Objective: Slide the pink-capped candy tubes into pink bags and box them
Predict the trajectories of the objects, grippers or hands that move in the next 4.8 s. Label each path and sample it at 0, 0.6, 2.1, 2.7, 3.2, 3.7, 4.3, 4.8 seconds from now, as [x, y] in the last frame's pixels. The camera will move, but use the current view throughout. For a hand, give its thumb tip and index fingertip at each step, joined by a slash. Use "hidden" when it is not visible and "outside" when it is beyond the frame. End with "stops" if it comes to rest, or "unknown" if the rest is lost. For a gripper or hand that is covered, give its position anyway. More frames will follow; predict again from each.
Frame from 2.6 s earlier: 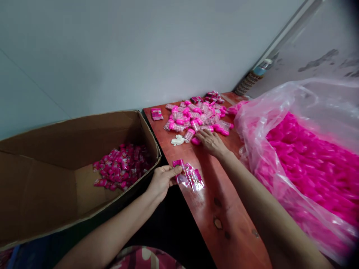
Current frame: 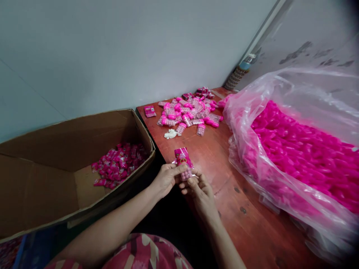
pink printed candy bag: hidden hidden [173, 158] [179, 161] [182, 162] [189, 154] [199, 153] [198, 155]
pink-capped candy tube: [201, 129] [201, 129] [201, 127] [188, 158] [213, 165] [200, 167] [204, 167] [203, 168]
left hand: [188, 167]/[189, 174] [184, 167]/[183, 156] [172, 154]/[173, 157] [187, 168]/[187, 173] [187, 159]/[184, 162] [190, 154]/[189, 155] [205, 161]/[202, 166] [204, 163]/[200, 166]
right hand: [190, 177]/[190, 171] [204, 169]/[202, 171] [198, 126]/[202, 131] [189, 165]/[190, 164] [207, 170]/[206, 170] [197, 173]/[194, 172] stops

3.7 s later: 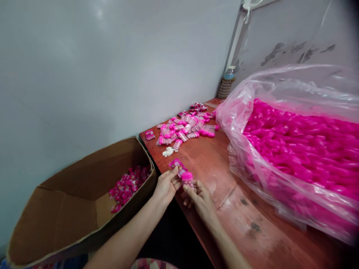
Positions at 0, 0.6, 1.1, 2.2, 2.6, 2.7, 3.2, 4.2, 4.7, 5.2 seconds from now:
pink printed candy bag: [178, 168] [185, 166] [185, 168] [182, 174] hidden hidden hidden hidden hidden hidden
small stack of empty pink bags: [181, 182] [181, 182] [181, 182] [181, 182] [181, 182] [181, 182] [181, 182] [184, 180] [183, 179] [190, 183]
left hand: [178, 168]/[178, 169] [189, 173]/[189, 178] [190, 174]/[189, 179] [189, 185]/[190, 190] [173, 179]/[173, 168] [179, 182]/[181, 173] [181, 180]/[183, 175] [182, 179]/[184, 176] [180, 176]/[183, 175] [189, 184]/[193, 180]
right hand: [186, 185]/[186, 186] [187, 185]/[188, 187] [187, 185]/[189, 186] [189, 187]/[192, 186] [192, 181]/[192, 183] [194, 180]/[193, 183] [192, 181]/[192, 183] [195, 180]/[194, 178] [194, 180]/[194, 179] [198, 180]/[202, 174]

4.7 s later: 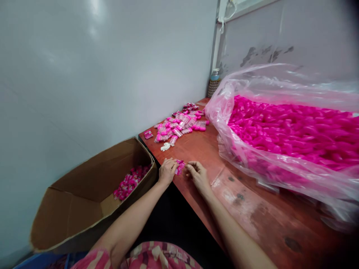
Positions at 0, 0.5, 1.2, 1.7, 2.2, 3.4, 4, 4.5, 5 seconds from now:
pink printed candy bag: hidden [184, 170] [174, 170] [161, 162] [155, 159] [164, 162] [165, 163] [165, 163] [168, 159]
pink-capped candy tube: [173, 140] [173, 140] [173, 140] [171, 141] hidden [177, 170] stops
left hand: [177, 164]/[180, 164] [184, 167]/[187, 164] [176, 165]/[178, 172] [160, 160]/[163, 164] [154, 157]/[156, 160] [163, 159]/[166, 161] [163, 160]/[166, 162] [163, 160]/[167, 163] [168, 162]/[172, 167]
right hand: [187, 165]/[188, 164] [191, 164]/[194, 160] [180, 163]/[182, 158] [168, 138]/[174, 139] unknown

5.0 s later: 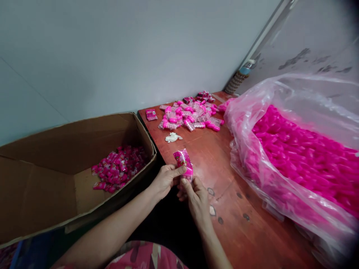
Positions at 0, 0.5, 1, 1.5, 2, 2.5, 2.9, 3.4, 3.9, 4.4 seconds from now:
pink printed candy bag: hidden hidden hidden hidden hidden [179, 163] [181, 166] [174, 161] [164, 155] [173, 156]
pink-capped candy tube: [189, 125] [189, 125] [189, 125] [189, 125] [189, 125] [189, 125] [189, 125] [189, 125] [189, 130] [186, 170]
small stack of empty pink bags: [186, 165] [186, 165] [186, 165] [186, 165] [190, 168] [194, 167] [190, 168] [193, 168] stops
left hand: [186, 166]/[187, 172] [191, 173]/[191, 179] [181, 170]/[183, 174] [188, 173]/[191, 165] [189, 171]/[193, 165] [182, 161]/[182, 166] [184, 162]/[183, 164] [173, 158]/[176, 164] [165, 152]/[164, 156] [173, 154]/[173, 156]
right hand: [184, 179]/[183, 182] [186, 181]/[186, 182] [189, 178]/[191, 177] [199, 179]/[197, 184] [195, 168]/[197, 163] [196, 165]/[200, 161] [187, 160]/[187, 157] [190, 143]/[191, 142] [186, 132]/[188, 137] [184, 176]/[183, 184]

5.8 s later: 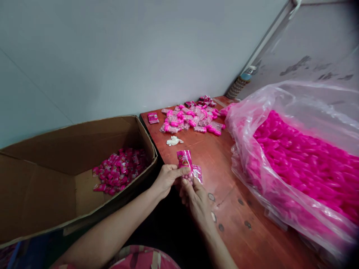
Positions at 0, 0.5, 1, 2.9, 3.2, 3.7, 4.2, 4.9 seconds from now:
pink printed candy bag: [185, 162] [183, 165] [180, 169] hidden hidden hidden hidden hidden
pink printed candy bag: hidden hidden hidden [181, 166] [172, 159] [164, 156] [169, 160] [171, 161]
pink-capped candy tube: [200, 129] [200, 129] [200, 129] [199, 128] [195, 135] [200, 148] [181, 173] [178, 173]
left hand: [190, 169]/[187, 175] [188, 172]/[187, 180] [187, 175]/[182, 184] [180, 163]/[180, 171] [172, 155]/[171, 161] [163, 153]/[162, 154] [168, 156]/[168, 157] [170, 157]/[173, 165]
right hand: [185, 179]/[183, 183] [183, 180]/[181, 185] [186, 181]/[187, 178] [196, 126]/[199, 127] [195, 138]/[193, 138] [198, 149]/[200, 152] [176, 176]/[176, 181] [175, 176]/[173, 181]

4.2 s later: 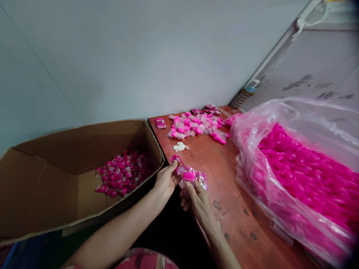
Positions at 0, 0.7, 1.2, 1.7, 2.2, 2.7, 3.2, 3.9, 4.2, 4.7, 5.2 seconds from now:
pink printed candy bag: [178, 165] [181, 167] [189, 168] [187, 167] [179, 166] hidden hidden hidden hidden hidden hidden
pink printed candy bag: hidden hidden hidden hidden hidden hidden hidden [191, 172] [186, 165] [182, 158] [185, 166]
pink-capped candy tube: hidden hidden hidden [219, 138] [219, 138] [219, 138] [219, 138] [219, 138] [216, 137] [211, 158] [195, 180]
left hand: [177, 161]/[177, 163] [181, 163]/[182, 171] [191, 173]/[188, 182] [191, 173]/[188, 180] [178, 173]/[180, 175] [192, 179]/[193, 172] [195, 178]/[198, 172] [192, 170]/[191, 175] [186, 162]/[183, 168] [182, 157]/[179, 160] [187, 166]/[185, 168]
right hand: [186, 182]/[184, 187] [185, 181]/[182, 186] [189, 183]/[185, 187] [192, 186]/[189, 182] [193, 183]/[195, 181] [210, 185]/[208, 188] [201, 174]/[204, 169] [219, 147]/[215, 144] [225, 140]/[219, 137] [210, 161]/[208, 170] [195, 187]/[191, 190]

